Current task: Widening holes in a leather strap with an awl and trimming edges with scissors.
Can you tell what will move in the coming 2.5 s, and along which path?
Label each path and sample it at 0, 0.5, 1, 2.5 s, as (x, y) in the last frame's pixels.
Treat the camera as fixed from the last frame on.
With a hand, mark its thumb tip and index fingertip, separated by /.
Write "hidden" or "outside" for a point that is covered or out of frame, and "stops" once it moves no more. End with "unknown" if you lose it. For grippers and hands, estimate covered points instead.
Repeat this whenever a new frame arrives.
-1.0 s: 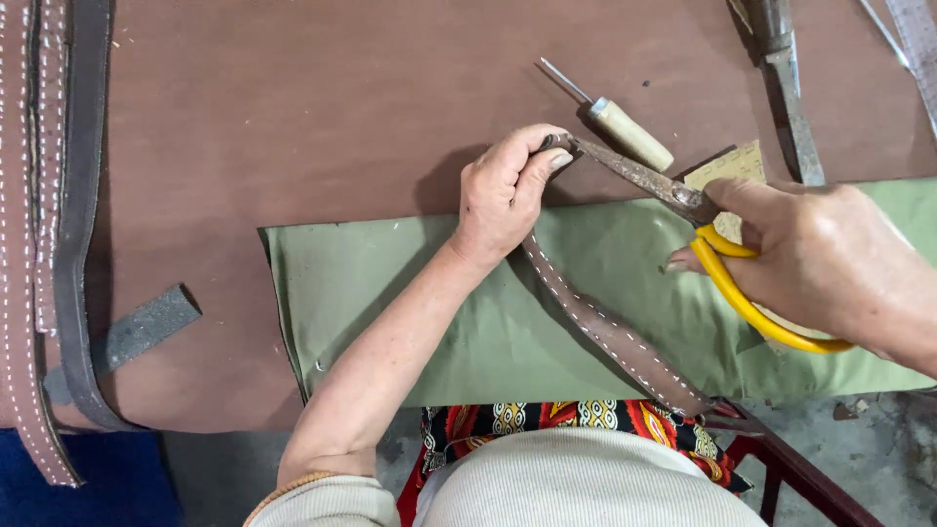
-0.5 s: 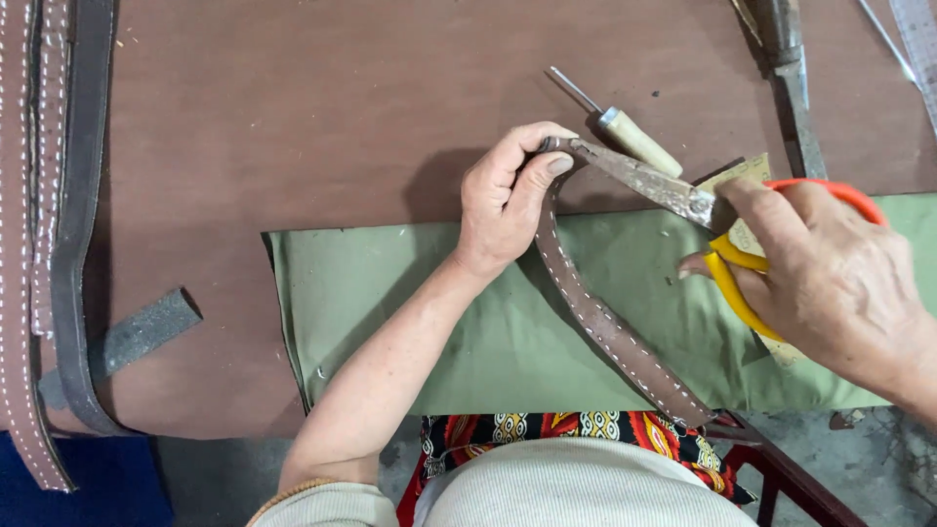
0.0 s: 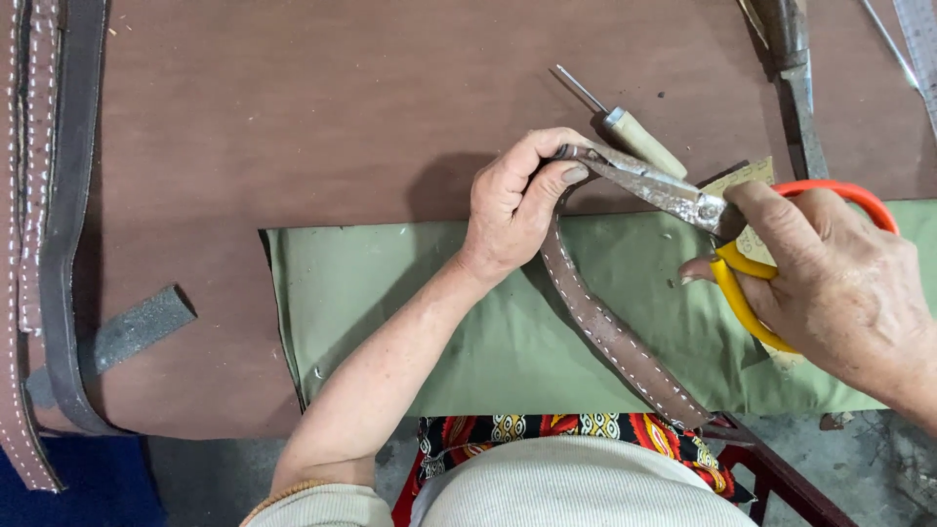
large scissors with yellow and orange handles: (728, 220) (743, 222) (758, 223) (780, 226)
left hand: (575, 162)/(583, 144) (579, 162)/(588, 145) (581, 168)/(590, 149) (592, 182)/(597, 170)
right hand: (691, 269)/(744, 193) (700, 274)/(749, 215) (720, 280)/(767, 226) (752, 259)/(803, 192)

